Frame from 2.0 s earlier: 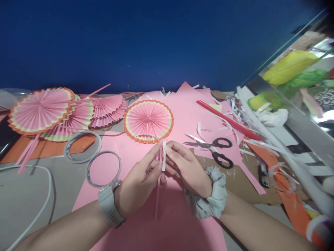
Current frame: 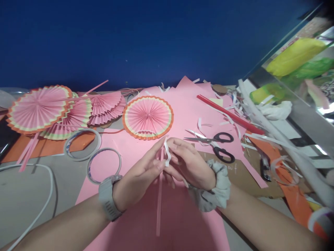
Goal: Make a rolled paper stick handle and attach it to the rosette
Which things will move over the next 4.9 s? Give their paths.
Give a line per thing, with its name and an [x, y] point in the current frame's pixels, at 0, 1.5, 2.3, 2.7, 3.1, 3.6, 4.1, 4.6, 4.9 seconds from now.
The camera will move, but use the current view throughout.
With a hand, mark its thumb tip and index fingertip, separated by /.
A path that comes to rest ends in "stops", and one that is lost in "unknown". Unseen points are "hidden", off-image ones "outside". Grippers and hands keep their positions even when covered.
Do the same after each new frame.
thin pink rolled paper stick: [160, 185] [161, 189] [159, 175] [145, 164] [153, 171] [155, 173] [167, 175] [176, 179] [179, 178]
white double-sided tape strip: [168, 153] [168, 158] [157, 147] [147, 142] [152, 144] [151, 145] [160, 151] [161, 149] [164, 149]
left hand: [168, 161]/[165, 136] [170, 166]/[169, 138] [158, 157]/[153, 131] [146, 146]/[147, 130] [147, 149]/[145, 129] [149, 152]/[146, 130] [160, 159]/[156, 136] [162, 160]/[162, 138] [165, 160]/[164, 138]
right hand: [168, 142]/[175, 158] [167, 141]/[170, 155] [159, 162]/[152, 162] [153, 167]/[155, 145] [152, 162]/[154, 171] [152, 162]/[154, 168] [157, 154]/[151, 151] [162, 149]/[156, 149] [167, 142]/[160, 150]

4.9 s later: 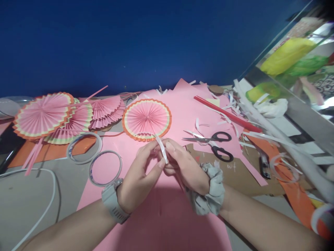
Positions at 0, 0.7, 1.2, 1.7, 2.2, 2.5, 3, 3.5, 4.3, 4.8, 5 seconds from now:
thin pink rolled paper stick: [177, 177] [176, 181] [176, 187] [164, 165] [162, 163] [160, 161] [158, 160] [156, 162] [156, 187] [164, 191] [163, 191]
white double-sided tape strip: [162, 149] [166, 153] [169, 155] [166, 153] [166, 151] [166, 149] [162, 153] [160, 154] [162, 164] [166, 163] [166, 161]
left hand: [164, 159]/[163, 139] [168, 164]/[160, 139] [170, 163]/[166, 140] [164, 159]/[161, 142] [163, 157]/[169, 161] [159, 153]/[168, 162] [168, 154]/[168, 161] [165, 154]/[168, 168] [168, 160]/[171, 170] [175, 169]/[180, 177] [174, 168]/[177, 173]
right hand: [165, 142]/[159, 150] [163, 144]/[160, 153] [166, 141]/[159, 150] [169, 138]/[158, 139] [171, 137]/[161, 137] [172, 136]/[164, 138] [165, 143]/[158, 147] [163, 147]/[166, 155] [162, 146]/[168, 155] [164, 148]/[168, 156] [166, 146]/[170, 154]

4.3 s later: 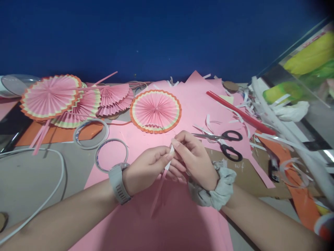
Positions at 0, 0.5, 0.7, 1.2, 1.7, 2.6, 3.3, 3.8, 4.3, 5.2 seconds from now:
thin pink rolled paper stick: [163, 178] [171, 183] [170, 182] [166, 173] [170, 164] [172, 157] [163, 152] [165, 152] [166, 151] [167, 155]
white double-sided tape strip: [170, 156] [174, 156] [175, 153] [177, 144] [179, 145] [180, 135] [164, 133] [164, 138] [164, 136] [171, 133]
left hand: [178, 152]/[180, 164] [185, 162]/[188, 171] [184, 161]/[186, 167] [179, 152]/[177, 166] [178, 157]/[176, 172] [173, 153]/[181, 156] [166, 148]/[172, 155] [169, 151]/[173, 157] [169, 150]/[173, 155] [172, 152]/[178, 158]
right hand: [172, 139]/[177, 148] [174, 140]/[177, 149] [176, 139]/[178, 148] [183, 132]/[181, 144] [170, 142]/[177, 155] [195, 124]/[192, 140] [172, 146]/[164, 138] [171, 146]/[165, 142] [171, 144]/[166, 141] [172, 141]/[174, 141]

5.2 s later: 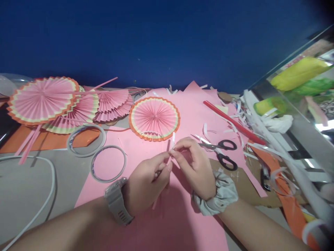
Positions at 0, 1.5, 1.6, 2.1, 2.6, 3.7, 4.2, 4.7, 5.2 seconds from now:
thin pink rolled paper stick: [168, 164] [162, 155] [161, 154] [170, 159] [172, 164] [173, 158] stops
white double-sided tape strip: [173, 142] [197, 131] [203, 126] [200, 131] stops
left hand: [173, 161]/[178, 167] [166, 153]/[174, 151] [165, 151]/[173, 150] [173, 159]/[178, 167] [172, 162]/[180, 173] [171, 158]/[172, 172] [170, 156]/[171, 171] [171, 157]/[171, 173] [171, 159]/[172, 172]
right hand: [173, 150]/[175, 150] [208, 130]/[202, 138] [220, 127]/[208, 138] [195, 134]/[179, 138] [183, 143]/[179, 151] [184, 141]/[181, 148] [191, 132]/[191, 142] [185, 141]/[185, 144] [191, 133]/[185, 140]

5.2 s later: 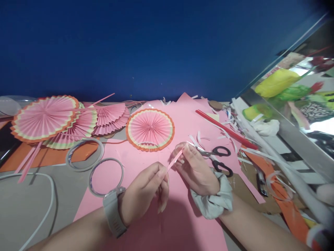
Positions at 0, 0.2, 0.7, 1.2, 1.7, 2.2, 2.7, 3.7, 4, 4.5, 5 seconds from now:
right hand: [182, 144]/[178, 152] [186, 141]/[182, 149] [181, 156]/[169, 153] [167, 166]/[165, 166] [170, 160]/[168, 160] [168, 158]/[163, 157] [165, 163]/[163, 166] [179, 149]/[179, 159] [167, 165]/[167, 166] [182, 147]/[180, 155] [189, 140]/[187, 149]

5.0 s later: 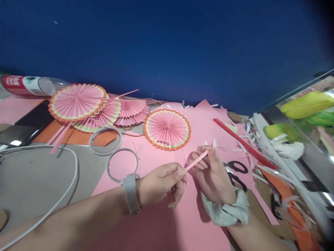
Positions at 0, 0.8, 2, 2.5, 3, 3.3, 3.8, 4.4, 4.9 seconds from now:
thin pink rolled paper stick: [187, 169] [191, 173] [196, 171] [185, 164] [178, 163] [182, 164] [196, 171] [196, 170] [190, 168]
pink paper rosette with orange rim: [167, 129] [167, 129] [167, 129] [168, 129] [171, 141] [174, 147] [172, 144] stops
left hand: [187, 169]/[185, 182] [196, 186]/[194, 196] [141, 122]/[140, 107] [160, 150]/[159, 137] [167, 165]/[167, 153] [171, 177]/[173, 161] [175, 185]/[175, 154] [174, 179]/[175, 153] [173, 177]/[175, 154]
right hand: [211, 145]/[206, 153] [203, 147]/[201, 153] [194, 148]/[194, 158] [183, 157]/[172, 156] [179, 161]/[171, 166] [190, 166]/[181, 169] [198, 177]/[188, 167] [200, 179]/[191, 162] [199, 185]/[187, 163]

